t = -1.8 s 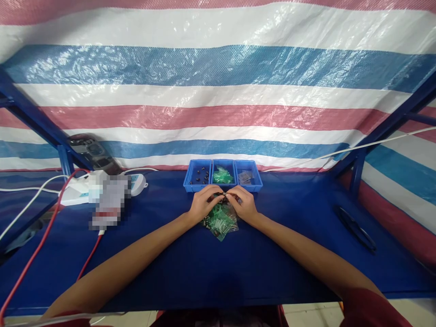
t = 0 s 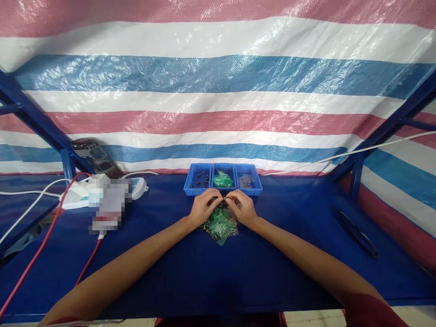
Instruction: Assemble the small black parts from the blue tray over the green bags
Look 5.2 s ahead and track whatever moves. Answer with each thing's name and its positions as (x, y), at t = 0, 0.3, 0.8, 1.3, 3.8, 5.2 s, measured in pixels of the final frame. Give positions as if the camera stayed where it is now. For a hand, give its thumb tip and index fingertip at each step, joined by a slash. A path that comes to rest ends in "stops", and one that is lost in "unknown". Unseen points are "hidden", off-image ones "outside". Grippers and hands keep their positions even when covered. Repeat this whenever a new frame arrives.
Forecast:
left hand: (221, 200)/(223, 198) (222, 201)/(223, 198) (223, 202)/(223, 198) (222, 203)/(223, 199) (222, 202)/(223, 196) (220, 199)/(218, 207)
right hand: (228, 200)/(226, 199) (228, 200)/(226, 200) (228, 200)/(226, 200) (229, 199)/(226, 200) (254, 207)/(244, 214) (226, 201)/(223, 196)

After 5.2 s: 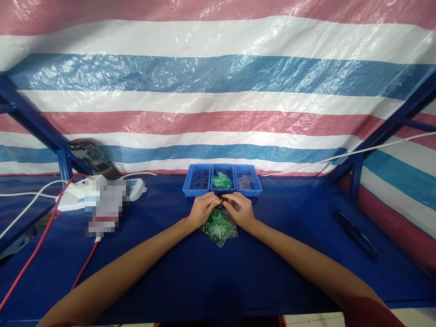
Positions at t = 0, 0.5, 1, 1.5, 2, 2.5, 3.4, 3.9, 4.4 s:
left hand: (219, 201)/(218, 209) (220, 201)/(218, 209) (218, 199)/(222, 195) (220, 203)/(224, 198) (203, 173)/(203, 172) (201, 173)/(202, 169) (207, 245)/(208, 231) (204, 240)/(203, 225) (205, 238)/(203, 226)
right hand: (225, 202)/(222, 198) (223, 204)/(222, 200) (226, 202)/(226, 202) (227, 201)/(225, 205) (227, 200)/(225, 205) (227, 200)/(225, 205) (230, 196)/(228, 201) (218, 254)/(220, 244) (217, 246)/(215, 240)

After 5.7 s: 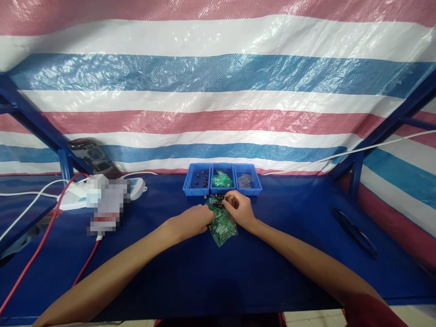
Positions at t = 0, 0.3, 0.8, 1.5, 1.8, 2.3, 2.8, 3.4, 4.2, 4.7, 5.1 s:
left hand: (202, 225)/(203, 228) (211, 207)/(210, 206) (195, 233)/(206, 228) (218, 252)/(218, 237) (213, 250)/(212, 250) (219, 199)/(219, 194) stops

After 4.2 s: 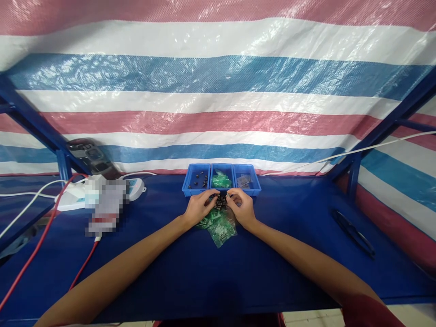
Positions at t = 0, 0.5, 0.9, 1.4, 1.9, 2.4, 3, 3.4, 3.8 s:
right hand: (228, 198)/(227, 194) (229, 197)/(224, 196) (227, 199)/(225, 195) (225, 200)/(223, 198) (225, 200)/(222, 195) (225, 200)/(222, 198) stops

